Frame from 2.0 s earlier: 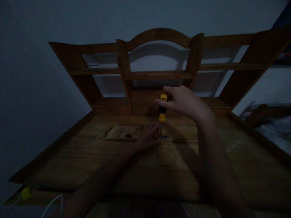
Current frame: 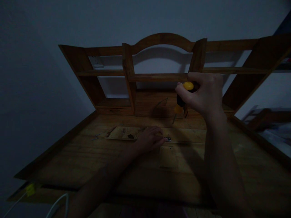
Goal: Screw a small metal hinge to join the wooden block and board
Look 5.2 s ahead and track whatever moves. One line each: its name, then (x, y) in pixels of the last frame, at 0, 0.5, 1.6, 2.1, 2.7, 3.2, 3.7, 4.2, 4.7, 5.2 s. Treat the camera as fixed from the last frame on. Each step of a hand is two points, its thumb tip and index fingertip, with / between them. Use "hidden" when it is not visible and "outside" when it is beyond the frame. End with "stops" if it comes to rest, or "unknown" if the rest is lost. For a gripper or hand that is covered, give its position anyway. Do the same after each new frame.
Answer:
yellow and black screwdriver: (180, 102) (180, 103) (181, 103) (184, 102) (184, 103) (182, 105) (180, 107) (178, 107) stops
left hand: (166, 140)/(165, 142) (163, 137)/(162, 140) (152, 124)/(151, 129) (118, 120)/(119, 121) (123, 122)/(124, 121) (162, 130)/(163, 129) (167, 137)/(170, 136) (167, 138)/(171, 136) (170, 140)/(174, 136) (163, 141)/(171, 141)
right hand: (180, 84)/(183, 90) (179, 84)/(182, 89) (181, 85)/(186, 92) (184, 82)/(190, 90) (184, 82)/(192, 91) (182, 84)/(188, 94) (179, 86)/(185, 96) (177, 87)/(182, 96) (174, 90)/(179, 97) (175, 90)/(180, 98)

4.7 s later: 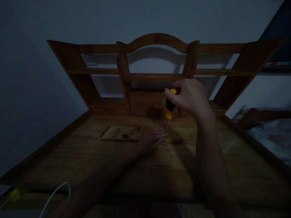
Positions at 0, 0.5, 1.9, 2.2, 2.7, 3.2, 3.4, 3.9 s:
left hand: (164, 139)/(169, 135) (158, 140)/(165, 140) (158, 142)/(167, 139) stops

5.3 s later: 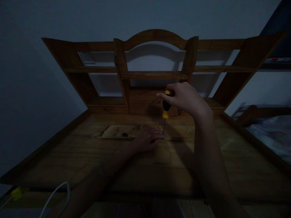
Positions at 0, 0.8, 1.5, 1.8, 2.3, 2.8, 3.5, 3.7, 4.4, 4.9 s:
right hand: (159, 95)/(167, 97) (164, 100)/(164, 99) (162, 104)/(163, 102) (164, 104)/(164, 104) (165, 103)/(166, 103) (162, 100)/(165, 103) (165, 100)/(164, 102) (161, 100)/(165, 102) (160, 101)/(162, 99) (162, 102)/(163, 100)

